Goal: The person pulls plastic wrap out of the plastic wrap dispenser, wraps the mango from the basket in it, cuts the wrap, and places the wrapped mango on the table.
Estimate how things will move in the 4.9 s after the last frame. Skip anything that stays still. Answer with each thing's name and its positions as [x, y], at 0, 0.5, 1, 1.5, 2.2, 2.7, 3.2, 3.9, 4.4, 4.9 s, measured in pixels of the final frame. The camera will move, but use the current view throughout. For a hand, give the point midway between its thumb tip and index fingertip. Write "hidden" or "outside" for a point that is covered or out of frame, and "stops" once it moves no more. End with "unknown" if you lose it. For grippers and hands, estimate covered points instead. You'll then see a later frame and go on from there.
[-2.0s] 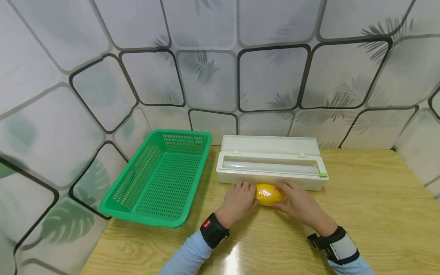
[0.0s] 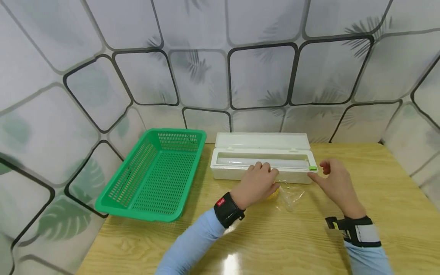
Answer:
left hand: [275, 181] [303, 167] [315, 168] [314, 170] [310, 171] [309, 173] [310, 172] [314, 170] [293, 167] [288, 167]

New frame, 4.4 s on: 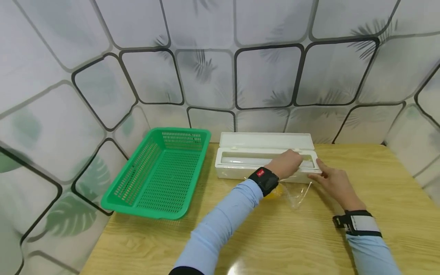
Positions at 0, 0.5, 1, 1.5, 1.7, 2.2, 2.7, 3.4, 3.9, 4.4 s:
left hand: [298, 167] [292, 167] [286, 167] [282, 167] [280, 167] [277, 167] [276, 167] [273, 167] [272, 167] [270, 168]

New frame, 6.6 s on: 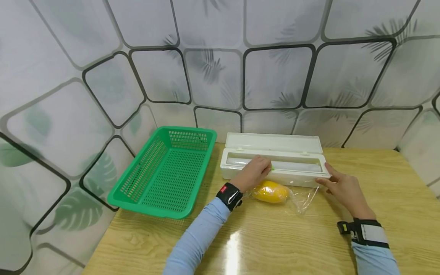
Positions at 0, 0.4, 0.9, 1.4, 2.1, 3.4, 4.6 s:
small green slide cutter: [272, 169] [268, 168] [266, 168] [264, 167] [260, 168] hidden hidden
left hand: [269, 170] [266, 169] [262, 168] [261, 168] [257, 168] [254, 167] [248, 168]

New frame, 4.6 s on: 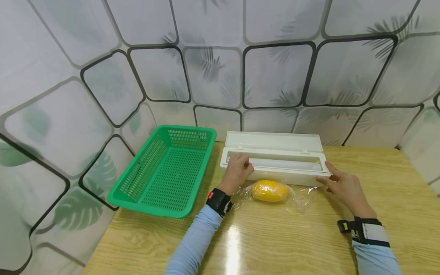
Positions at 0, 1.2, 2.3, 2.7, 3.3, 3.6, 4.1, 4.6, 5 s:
left hand: [248, 166] [244, 166] [237, 166] [237, 166] [236, 165] [237, 165] [233, 165] [232, 165] [230, 165]

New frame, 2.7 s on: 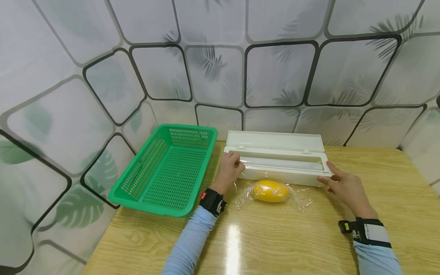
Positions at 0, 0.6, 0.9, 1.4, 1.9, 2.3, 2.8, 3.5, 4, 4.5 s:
left hand: [238, 165] [237, 165] [238, 164] [234, 164] [233, 165] [231, 165] [227, 165] [229, 164] [227, 163] [234, 161]

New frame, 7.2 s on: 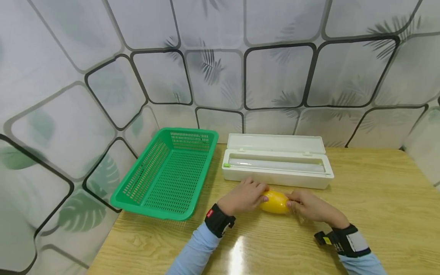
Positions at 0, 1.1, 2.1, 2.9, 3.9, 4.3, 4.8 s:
yellow mango in clear plastic wrap: [274, 202] [272, 197] [272, 196] [271, 193] stops
right hand: [284, 204] [277, 197] [279, 197] [273, 191] [274, 191] [272, 190] [268, 189]

